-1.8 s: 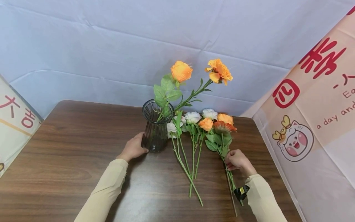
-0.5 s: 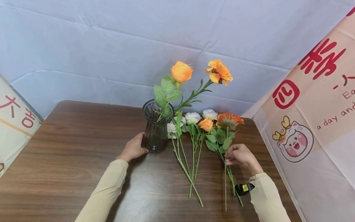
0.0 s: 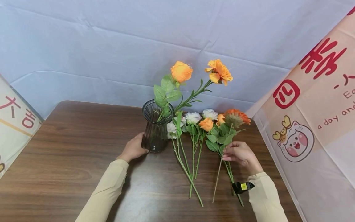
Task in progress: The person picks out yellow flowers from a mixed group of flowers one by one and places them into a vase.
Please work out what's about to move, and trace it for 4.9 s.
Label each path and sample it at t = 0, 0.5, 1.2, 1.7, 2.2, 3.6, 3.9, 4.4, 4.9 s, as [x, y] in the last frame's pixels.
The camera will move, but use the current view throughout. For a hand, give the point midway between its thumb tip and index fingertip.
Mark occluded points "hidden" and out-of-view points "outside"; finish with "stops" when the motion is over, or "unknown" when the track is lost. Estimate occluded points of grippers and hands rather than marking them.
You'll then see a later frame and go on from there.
dark orange sunflower: [227, 139] [228, 140] [230, 140] [231, 140] [234, 139] [243, 118] [244, 113] [245, 105] [244, 98]
right hand: [229, 151] [227, 148] [226, 148] [225, 148] [228, 145] [233, 124] [234, 117] [234, 108] [231, 101]

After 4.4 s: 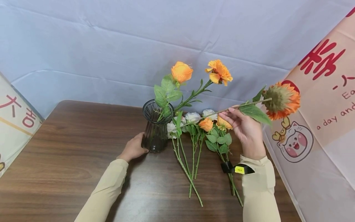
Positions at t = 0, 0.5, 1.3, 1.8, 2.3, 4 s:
dark orange sunflower: [245, 105] [244, 99] [236, 92] [230, 87] [221, 84] hidden
right hand: [234, 108] [231, 101] [216, 97] [209, 94] [202, 94] unknown

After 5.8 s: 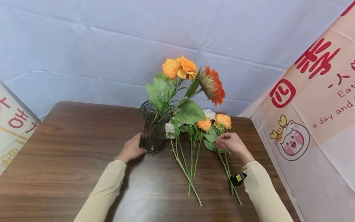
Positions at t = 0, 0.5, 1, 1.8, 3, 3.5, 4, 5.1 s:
yellow-orange rose: [217, 151] [217, 151] [217, 151] [216, 151] [220, 151] [221, 149] [222, 147] [221, 144]
right hand: [221, 141] [226, 151] [224, 153] [224, 154] [227, 154] [230, 154] [230, 153] [227, 146]

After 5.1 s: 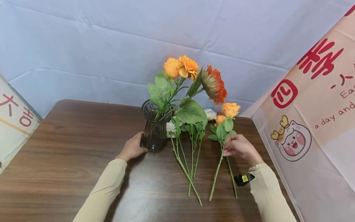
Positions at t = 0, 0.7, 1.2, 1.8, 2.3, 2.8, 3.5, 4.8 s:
yellow-orange rose: [224, 144] [223, 142] [223, 143] [223, 142] [222, 142] [223, 140] [225, 130] [227, 106]
right hand: [228, 146] [227, 144] [227, 144] [226, 145] [224, 144] [225, 141] [228, 131] [229, 109]

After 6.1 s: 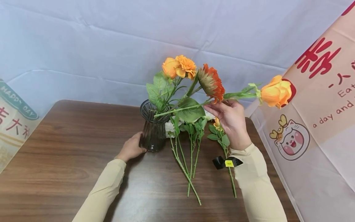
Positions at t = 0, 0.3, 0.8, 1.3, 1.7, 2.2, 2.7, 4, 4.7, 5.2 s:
yellow-orange rose: [225, 97] [223, 95] [220, 91] [215, 88] [210, 89] [201, 88] [195, 90] [183, 98] stops
right hand: [219, 98] [217, 97] [212, 97] [206, 96] [201, 95] [194, 96] [187, 99] [176, 106] [177, 111] [183, 110]

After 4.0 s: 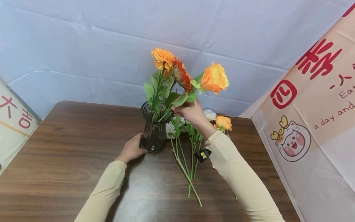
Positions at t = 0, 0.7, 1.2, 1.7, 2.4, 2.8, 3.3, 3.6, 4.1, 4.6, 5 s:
right hand: [177, 106] [177, 112] [184, 111] [196, 116] [215, 128] [226, 137] [232, 150] [234, 154] [231, 158] stops

